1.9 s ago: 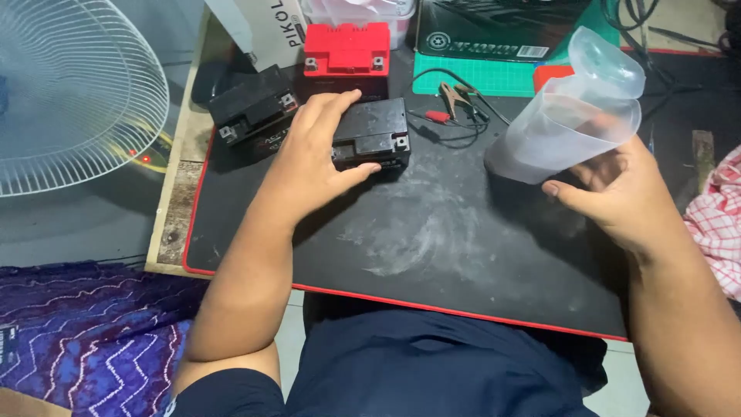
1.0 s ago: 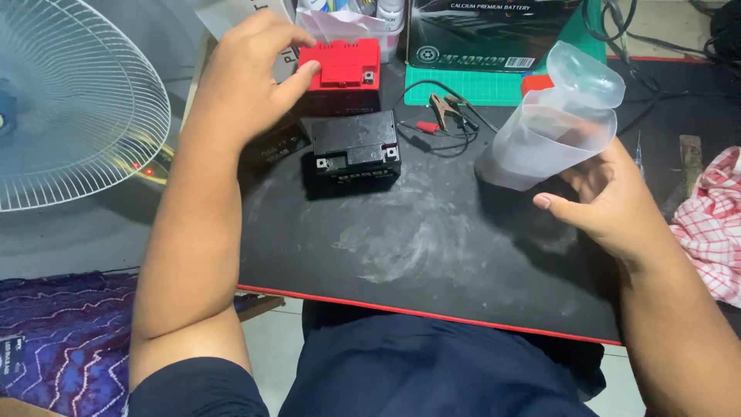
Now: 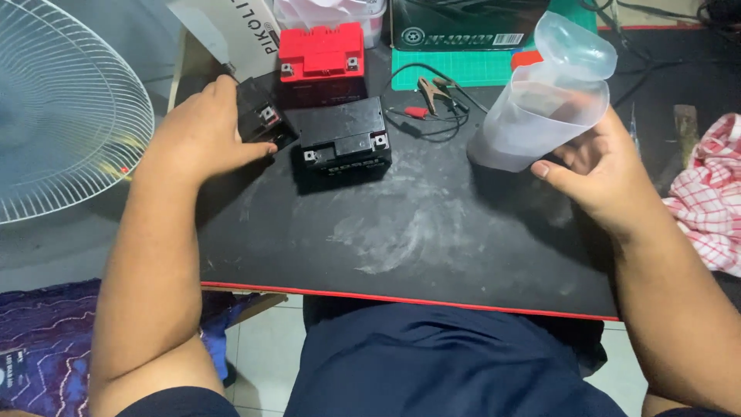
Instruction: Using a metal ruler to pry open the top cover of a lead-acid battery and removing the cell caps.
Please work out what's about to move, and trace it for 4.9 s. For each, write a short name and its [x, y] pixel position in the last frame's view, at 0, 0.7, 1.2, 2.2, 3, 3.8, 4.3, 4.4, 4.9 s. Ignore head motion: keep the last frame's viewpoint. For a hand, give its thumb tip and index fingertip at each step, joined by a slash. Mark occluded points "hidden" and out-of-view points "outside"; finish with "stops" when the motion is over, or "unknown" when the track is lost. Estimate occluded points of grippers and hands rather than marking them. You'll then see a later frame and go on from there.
black lead-acid battery: [339, 141] [339, 141] [339, 141] [339, 141] [339, 141] [354, 139] [417, 204] [436, 214] [464, 217]
black lead-acid battery: [255, 116] [318, 223] [450, 261] [270, 203] [250, 172] stops
flat black battery cover: [338, 122] [338, 122] [338, 122] [338, 122] [338, 122] [355, 126] [432, 191] [451, 202] [480, 204]
left hand: [272, 152]/[226, 110] [312, 273]/[298, 211] [446, 298]/[486, 186] [271, 236]/[270, 194] unknown
right hand: [537, 167]/[553, 100] [535, 243]/[545, 245] [472, 302]/[488, 216] [491, 263]/[480, 209] [508, 255]/[484, 208] [512, 256]/[481, 217] [510, 249]/[483, 210] [511, 246]/[485, 207] [530, 230]/[515, 207]

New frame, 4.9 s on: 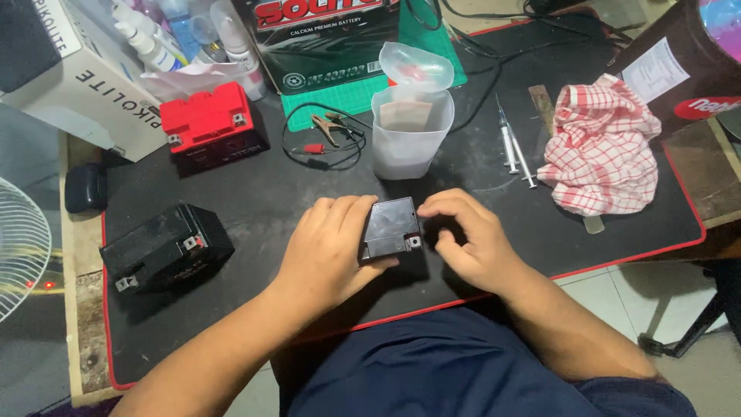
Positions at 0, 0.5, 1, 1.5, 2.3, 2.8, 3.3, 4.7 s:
black lead-acid battery: [382, 232] [375, 233] [373, 234] [377, 231] [365, 234] [365, 232] [363, 234] [359, 240]
red and white checkered cloth: [602, 147] [597, 138] [626, 45] [547, 80] stops
stained metal ruler: [544, 114] [544, 114] [544, 114] [573, 168] [636, 167] [605, 169] [490, 212] [472, 223]
flat black battery cover: [388, 218] [376, 221] [375, 223] [378, 218] [359, 223] [359, 223] [355, 224] [349, 231]
left hand: [387, 260]/[373, 198] [385, 263]/[376, 200] [385, 263]/[375, 201] [385, 262]/[377, 201] [352, 240]/[365, 199] [355, 261]/[368, 203] [362, 269]/[367, 207] [339, 267]/[365, 209]
right hand: [444, 226]/[424, 210] [581, 166]/[599, 150] [646, 56]/[656, 31] [564, 187]/[585, 156] [661, 214]/[657, 202] [566, 195]/[548, 162] [507, 229]/[475, 195] [487, 257]/[459, 217]

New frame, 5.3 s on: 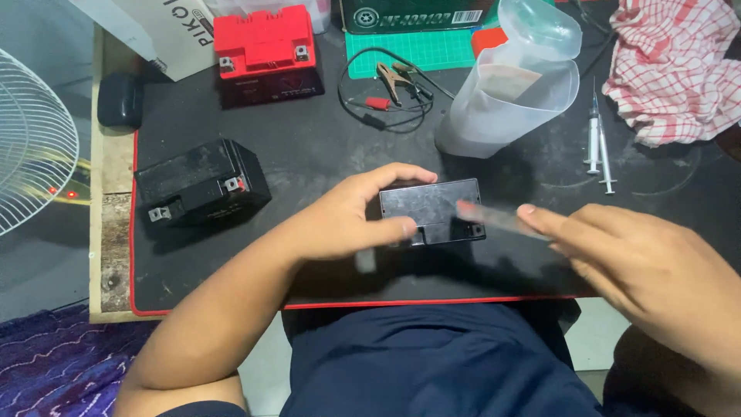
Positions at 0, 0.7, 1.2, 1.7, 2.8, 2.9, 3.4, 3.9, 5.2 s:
stained metal ruler: [533, 227] [684, 218] [681, 231] [663, 166] [646, 152] [645, 151] [642, 152] [640, 155] [630, 165]
left hand: [409, 227]/[433, 180] [406, 262]/[437, 179] [406, 260]/[425, 187] [414, 256]/[442, 179] stops
right hand: [572, 258]/[528, 214] [663, 209]/[730, 151] [694, 209]/[681, 213] [597, 175]/[625, 168] [554, 164]/[586, 146] [555, 165]/[575, 150] [556, 164]/[590, 145] [559, 164]/[594, 142] [576, 160]/[591, 159]

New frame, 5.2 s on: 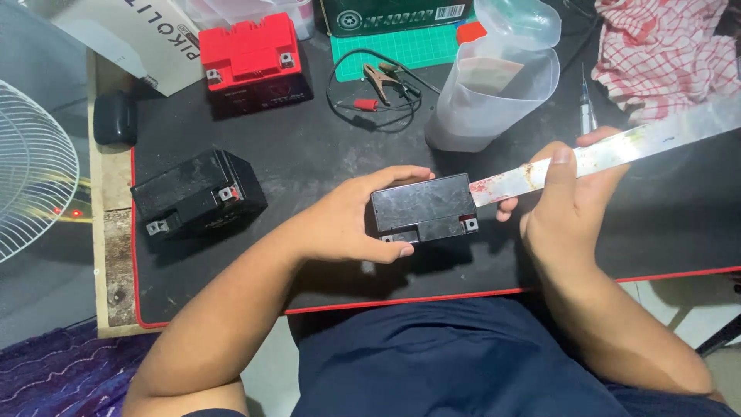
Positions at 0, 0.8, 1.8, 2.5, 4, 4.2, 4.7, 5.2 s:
translucent plastic container with flip lid: [494, 94] [494, 94] [494, 94] [494, 94] [494, 94] [494, 98] [498, 120] [500, 125]
stained metal ruler: [614, 151] [614, 145] [608, 146] [634, 187] [548, 201] stops
flat black battery cover: [423, 200] [423, 201] [424, 200] [367, 144] hidden hidden hidden [367, 167]
left hand: [406, 250]/[428, 177] [413, 240]/[431, 180] [415, 230]/[426, 181] [356, 167]/[357, 176] [406, 258]/[412, 186] [408, 258]/[413, 187] [405, 254]/[416, 185] [409, 267]/[419, 190]
right hand: [560, 149]/[576, 147] [564, 147]/[575, 141] [563, 150]/[573, 143] [658, 162]/[644, 164] [501, 157]/[512, 67] [480, 148]/[483, 78] [484, 168]/[476, 104] [527, 165]/[513, 114]

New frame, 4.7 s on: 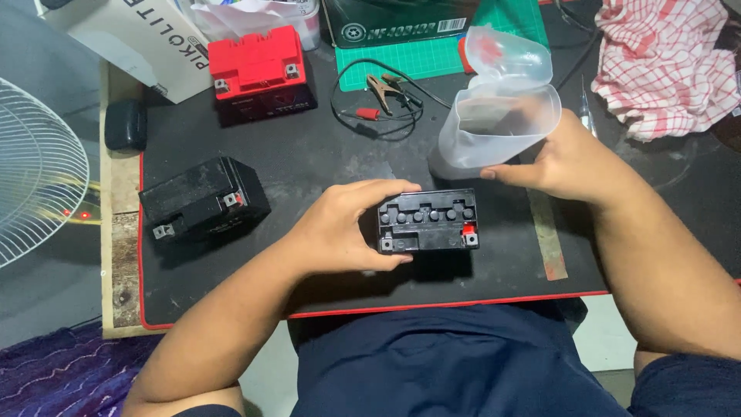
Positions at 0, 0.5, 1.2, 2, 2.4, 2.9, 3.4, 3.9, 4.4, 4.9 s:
left hand: [405, 258]/[417, 190] [408, 271]/[419, 195] [363, 213]/[403, 198] [362, 221]/[402, 199] [364, 220]/[402, 199] [364, 220]/[402, 200] [364, 220]/[402, 199] [364, 222]/[402, 200] [364, 223]/[402, 200] [357, 221]/[401, 196]
right hand: [484, 174]/[476, 112] [526, 172]/[514, 122] [481, 230]/[468, 218] [485, 229]/[466, 212] [505, 218]/[475, 226] [573, 244]/[475, 230] [526, 237]/[478, 230] [498, 236]/[476, 225] [483, 226]/[481, 224] [467, 229]/[459, 220]

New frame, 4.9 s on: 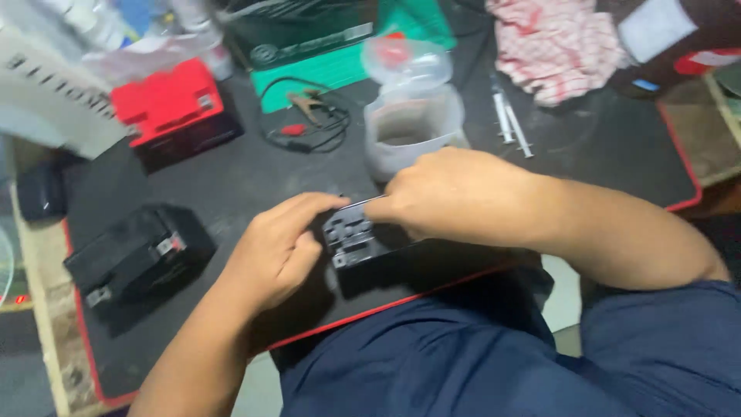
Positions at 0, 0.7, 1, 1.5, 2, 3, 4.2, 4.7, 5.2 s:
right hand: [412, 226]/[403, 219] [416, 220]/[401, 216] [421, 221]/[408, 220] [423, 218]/[407, 223] [422, 220]/[407, 221] [424, 220]/[395, 228] [425, 216]/[426, 214] [425, 220]/[427, 219] [408, 225]/[425, 215]

